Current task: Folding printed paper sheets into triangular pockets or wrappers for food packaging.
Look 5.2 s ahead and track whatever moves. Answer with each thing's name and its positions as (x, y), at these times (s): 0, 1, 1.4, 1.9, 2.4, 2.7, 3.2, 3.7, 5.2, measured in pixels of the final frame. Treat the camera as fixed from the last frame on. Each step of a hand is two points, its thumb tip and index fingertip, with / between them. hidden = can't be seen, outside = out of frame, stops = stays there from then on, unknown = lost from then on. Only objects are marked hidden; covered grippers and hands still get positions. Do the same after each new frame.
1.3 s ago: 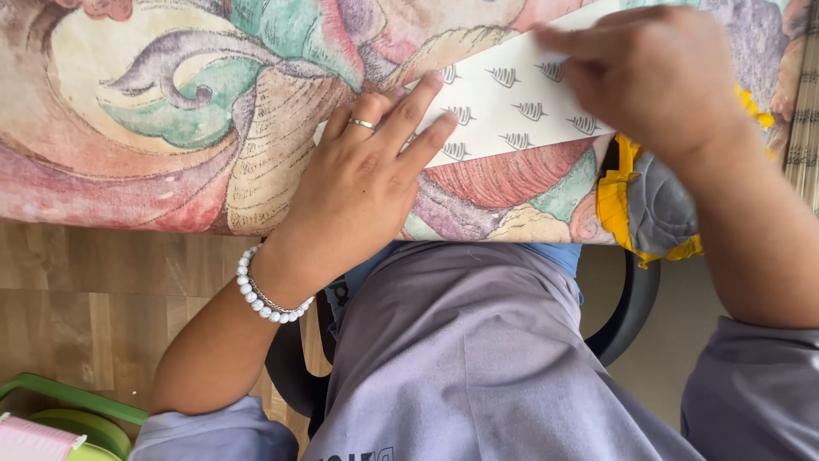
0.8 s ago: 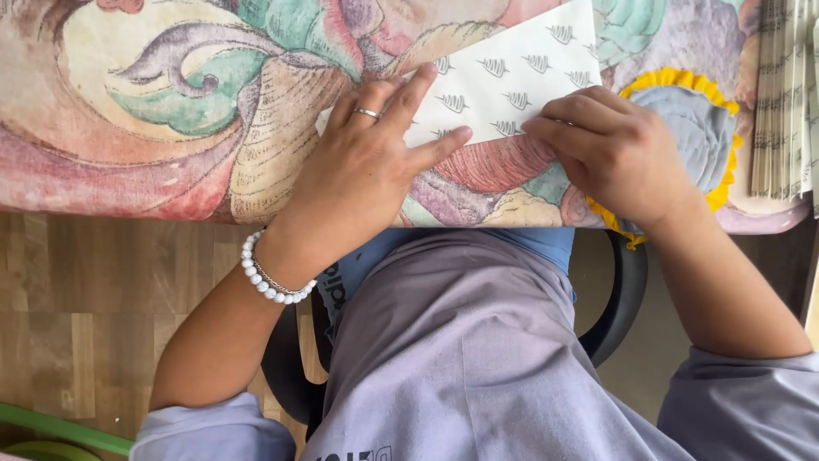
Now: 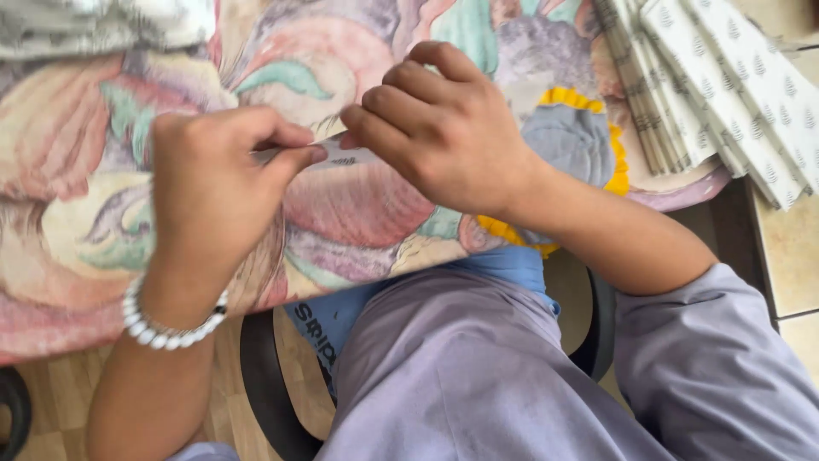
folded white leaf-print paper wrapper: (333, 143) (746, 54) (746, 60) (753, 64) hidden hidden hidden hidden hidden
stack of folded leaf-print paper wrappers: (701, 90) (701, 90) (683, 91) (693, 75) (670, 79) outside outside outside (416, 66)
left hand: (325, 145)/(309, 143) (626, 102)/(638, 75) (641, 99)/(656, 43) (642, 30)/(630, 44) (672, 29)/(642, 49) outside outside outside (369, 116)/(360, 49)
right hand: (331, 127)/(362, 118) (694, 57)/outside (718, 36)/(712, 17) (732, 18)/(732, 4) (666, 27)/(672, 2) outside outside outside (425, 112)/(398, 25)

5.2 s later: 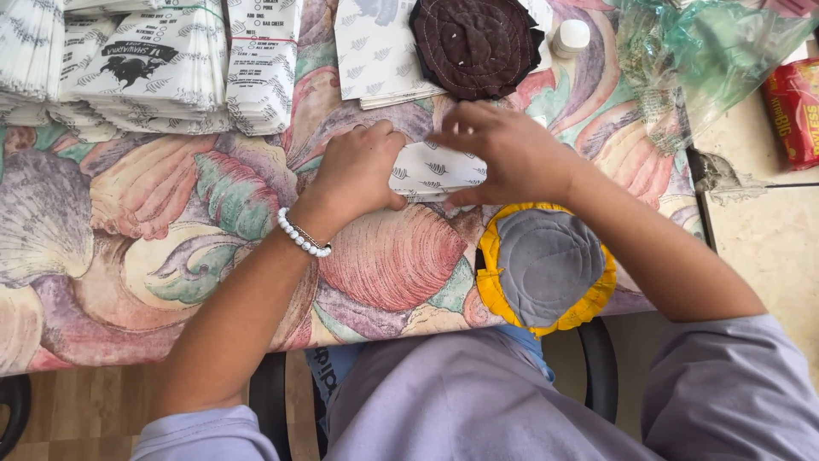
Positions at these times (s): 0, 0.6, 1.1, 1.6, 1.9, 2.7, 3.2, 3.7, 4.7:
stack of folded leaf-print paper wrappers: (442, 168) (453, 161) (454, 167) (453, 163) (457, 164) (459, 167) (458, 171) (436, 171) (430, 130)
left hand: (398, 204)/(398, 152) (404, 212)/(409, 192) (397, 221)/(418, 195) (396, 219)/(430, 192) (390, 219)/(439, 192) (390, 224)/(447, 193) (394, 222)/(446, 198) (391, 216)/(414, 182) (388, 139)/(391, 134)
right hand: (445, 212)/(431, 146) (438, 200)/(431, 198) (512, 186)/(497, 194) (521, 200)/(519, 200) (524, 206)/(505, 194) (528, 210)/(510, 195) (536, 212)/(543, 227) (451, 204)/(416, 126) (422, 126)/(426, 121)

